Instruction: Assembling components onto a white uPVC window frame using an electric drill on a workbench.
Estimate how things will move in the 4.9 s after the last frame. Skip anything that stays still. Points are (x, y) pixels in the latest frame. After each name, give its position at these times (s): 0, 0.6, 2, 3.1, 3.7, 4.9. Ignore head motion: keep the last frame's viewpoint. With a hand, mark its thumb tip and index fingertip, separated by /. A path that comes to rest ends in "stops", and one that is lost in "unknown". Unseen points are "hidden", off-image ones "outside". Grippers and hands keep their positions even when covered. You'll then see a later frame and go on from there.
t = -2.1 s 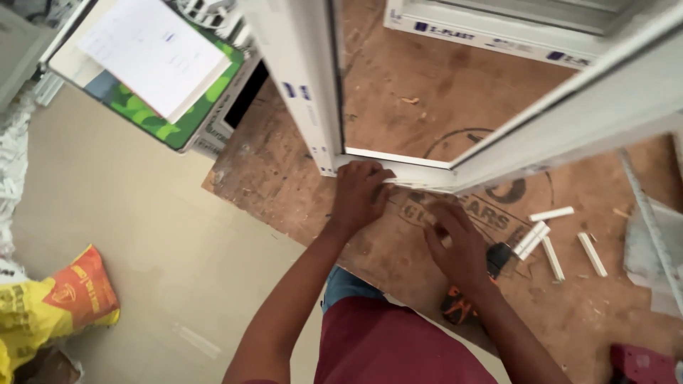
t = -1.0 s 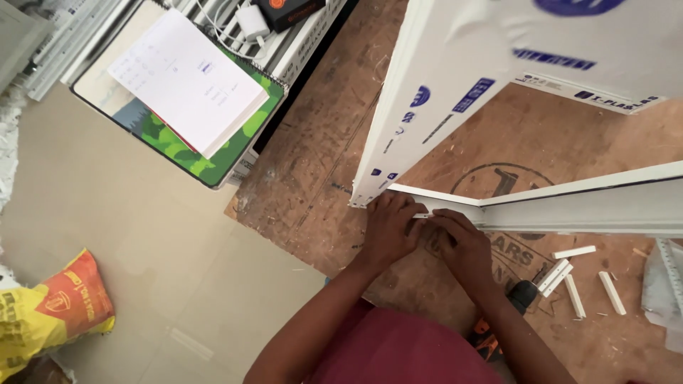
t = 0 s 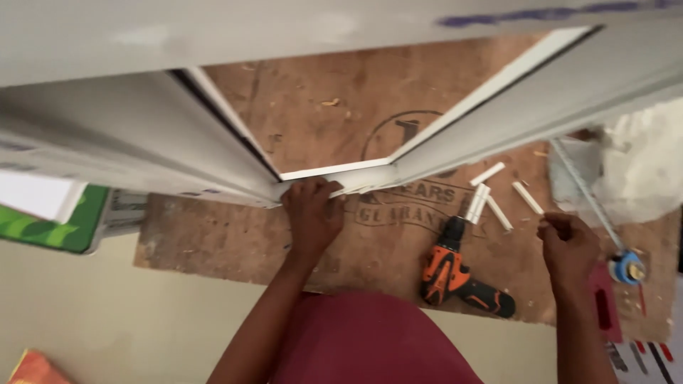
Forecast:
orange and black cordless drill: (450, 275) (450, 275) (450, 275) (450, 275) (467, 264) (448, 254)
right hand: (546, 222)/(547, 217) (537, 223)/(535, 211) (474, 192)/(474, 186) (483, 269)/(481, 223) (468, 291)/(493, 248) (458, 274)/(485, 246)

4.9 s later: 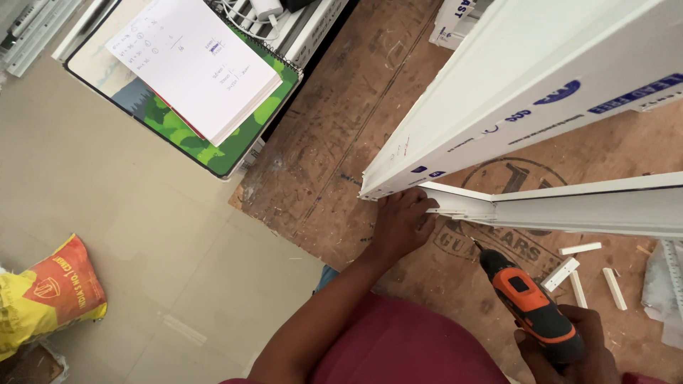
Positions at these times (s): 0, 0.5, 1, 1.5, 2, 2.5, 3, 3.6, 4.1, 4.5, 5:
orange and black cordless drill: (534, 309) (540, 294) (523, 251) (512, 239) (528, 247) (572, 310) (594, 331) (597, 319) (607, 307) (592, 311) (558, 251)
small white plastic strip: (434, 210) (434, 211) (434, 212) (434, 211) (434, 211) (457, 252) (443, 274) stops
left hand: (434, 219)/(435, 207) (433, 220)/(433, 208) (432, 220)/(433, 207) (430, 221)/(433, 208) (430, 220)/(433, 206) (437, 254)/(446, 241) (460, 230)/(475, 204) (458, 222)/(466, 207) (464, 227)/(474, 205) (491, 264)/(491, 257) (466, 226)/(471, 204)
right hand: (522, 331)/(559, 315) (528, 316)/(545, 292) (509, 276)/(509, 254) (500, 265)/(519, 249) (513, 275)/(515, 245) (549, 330)/(576, 294) (564, 341)/(591, 316) (569, 332)/(588, 307) (574, 322)/(593, 297) (562, 327)/(588, 295) (528, 268)/(552, 243)

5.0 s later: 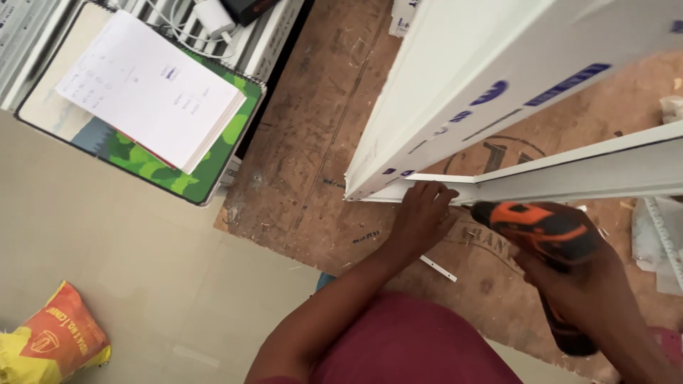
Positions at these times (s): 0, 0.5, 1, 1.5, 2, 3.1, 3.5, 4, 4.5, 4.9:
orange and black cordless drill: (542, 235) (512, 211) (511, 204) (508, 205) (511, 209) (508, 216) (532, 234) (582, 282) (562, 299) (605, 302)
left hand: (453, 219)/(455, 196) (446, 210)/(451, 202) (442, 212)/(448, 202) (444, 210)/(447, 200) (444, 205)/(447, 198) (443, 206)/(449, 198) (448, 206)/(452, 200) (480, 253)/(478, 251) (476, 262)/(487, 251) (457, 294)/(464, 246)
right hand: (517, 254)/(537, 225) (484, 222)/(503, 198) (485, 217)/(498, 209) (482, 216)/(498, 203) (490, 224)/(499, 191) (485, 228)/(499, 195) (506, 246)/(516, 217) (566, 296)/(586, 256) (555, 324)/(574, 280) (545, 308)/(559, 276)

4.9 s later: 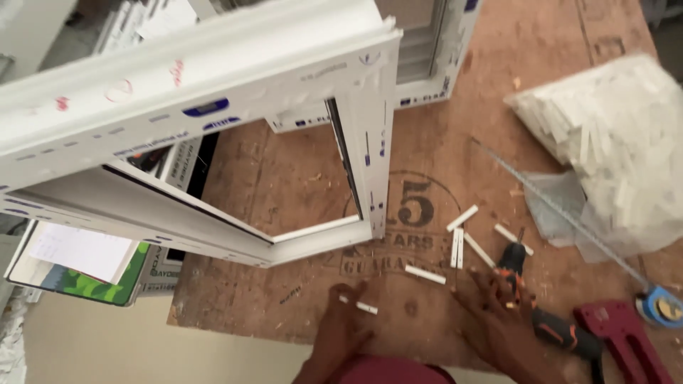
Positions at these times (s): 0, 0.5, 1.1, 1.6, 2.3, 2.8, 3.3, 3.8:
white uPVC window frame: (267, 160) (267, 160) (267, 160) (267, 160) (277, 156) (351, 226) (355, 244) (361, 225)
orange and black cordless drill: (518, 297) (539, 278) (543, 270) (550, 262) stops
small white plastic strip: (425, 274) (462, 256) hidden hidden hidden hidden hidden hidden
small white plastic strip: (462, 218) (462, 218) (449, 215) (502, 184) stops
small white plastic strip: (479, 251) (475, 241) (496, 237) (508, 237) stops
pair of white plastic strips: (457, 247) (463, 234) (479, 227) (497, 228) stops
left hand: (370, 327)/(362, 278) (458, 269)/(465, 233) (381, 288)/(382, 268) (201, 267)/(129, 265) (214, 216)/(192, 205) (264, 262)/(252, 248) (300, 242)/(286, 217) (310, 217)/(291, 195)
right hand: (469, 319)/(460, 282) (492, 295)/(485, 272) (455, 272)/(445, 245) (422, 269)/(413, 252) (505, 289)/(495, 276) (414, 311)/(444, 263) (411, 266)/(421, 237) (414, 238)/(432, 212)

